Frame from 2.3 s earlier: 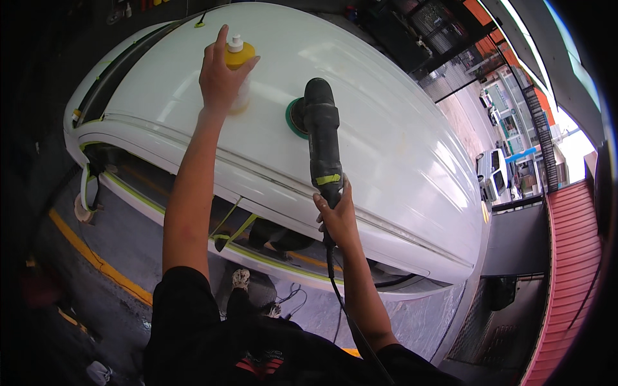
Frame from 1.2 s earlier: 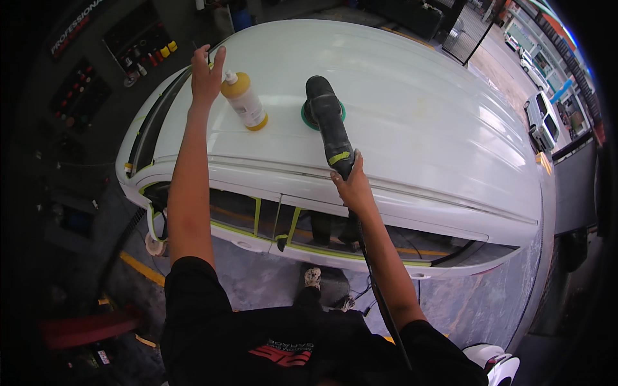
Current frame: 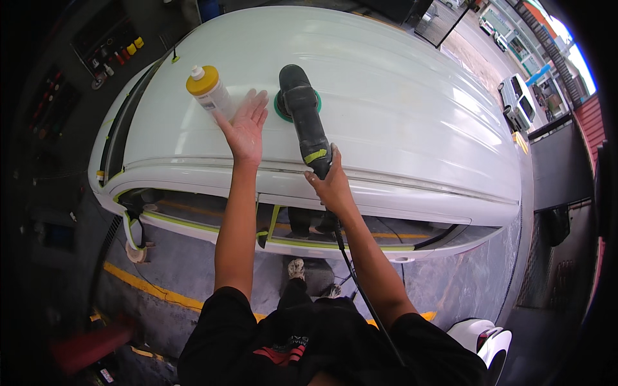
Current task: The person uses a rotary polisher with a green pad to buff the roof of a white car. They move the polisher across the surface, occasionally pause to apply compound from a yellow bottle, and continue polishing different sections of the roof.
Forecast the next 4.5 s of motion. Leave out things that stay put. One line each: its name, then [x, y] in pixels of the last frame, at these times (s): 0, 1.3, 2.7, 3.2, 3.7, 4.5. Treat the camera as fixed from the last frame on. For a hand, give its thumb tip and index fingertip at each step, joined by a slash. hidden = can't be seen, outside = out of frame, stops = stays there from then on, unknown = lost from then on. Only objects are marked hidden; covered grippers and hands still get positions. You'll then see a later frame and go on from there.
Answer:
black rotary polisher with green pad: [303, 116] [372, 117] [341, 42] [319, 40] [320, 43] [339, 43]
left hand: [210, 111]/[250, 89] [274, 130]/[250, 118] [234, 107]/[206, 112] [235, 107]/[205, 112] stops
right hand: [307, 173]/[335, 145] [366, 176]/[377, 158] [358, 69]/[365, 49] [334, 69]/[342, 48] [335, 77]/[342, 54] [340, 82]/[350, 60]

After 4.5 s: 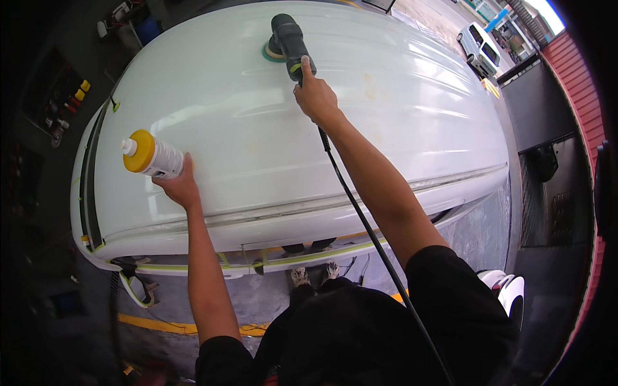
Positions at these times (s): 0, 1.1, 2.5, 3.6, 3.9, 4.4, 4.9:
black rotary polisher with green pad: [290, 44] [373, 46] [348, 43] [303, 53] [334, 58] [255, 83] [336, 80]
compound bottle with yellow top: [154, 157] hidden [158, 154] [163, 152] [163, 147] [158, 150] [156, 150]
right hand: [301, 91]/[308, 60] [371, 80]/[384, 59] [356, 75]/[367, 51] [341, 79]/[342, 48] [353, 90]/[364, 61] [290, 125]/[293, 87] [356, 129]/[368, 96]

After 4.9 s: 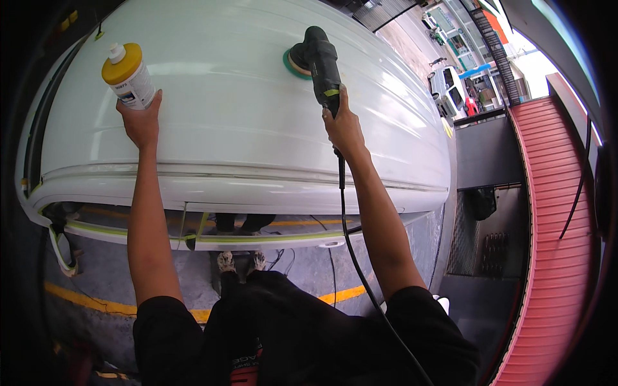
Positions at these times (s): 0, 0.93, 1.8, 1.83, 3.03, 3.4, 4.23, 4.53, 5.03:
black rotary polisher with green pad: [322, 66] [335, 73] [343, 83] [351, 85] [338, 74] [370, 86] [348, 86] [398, 115] [376, 105]
compound bottle with yellow top: [129, 79] [129, 80] [124, 83] [126, 83] [118, 83] [118, 84] [119, 83] stops
right hand: [325, 113]/[344, 88] [331, 118]/[352, 95] [340, 132]/[359, 107] [350, 134]/[369, 110] [338, 122]/[353, 96] [356, 122]/[375, 105] [346, 138]/[366, 114] [390, 162]/[410, 135] [372, 161]/[391, 129]

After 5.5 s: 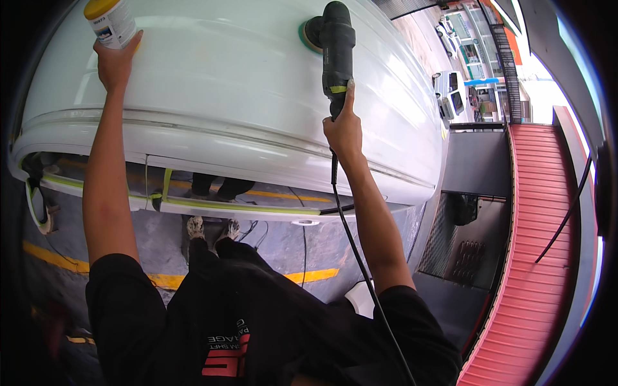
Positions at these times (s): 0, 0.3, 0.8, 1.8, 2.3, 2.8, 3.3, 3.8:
black rotary polisher with green pad: [336, 52] [308, 35] [234, 14] [312, 90] [212, 58] [239, 74] [356, 120] [272, 89]
compound bottle with yellow top: [112, 21] [116, 26] [122, 32] [120, 33] [88, 65] stops
left hand: [143, 32]/[103, 39] [145, 32]/[106, 38] [145, 32]/[107, 37] [142, 37]/[107, 39] [118, 67]/[84, 76] [122, 71]/[86, 80] stops
right hand: [332, 123]/[356, 83] [311, 111]/[332, 67] [257, 82]/[265, 30] [305, 160]/[339, 128] [237, 132]/[255, 82] [258, 154]/[281, 110] [329, 177]/[364, 158] [260, 172]/[292, 138]

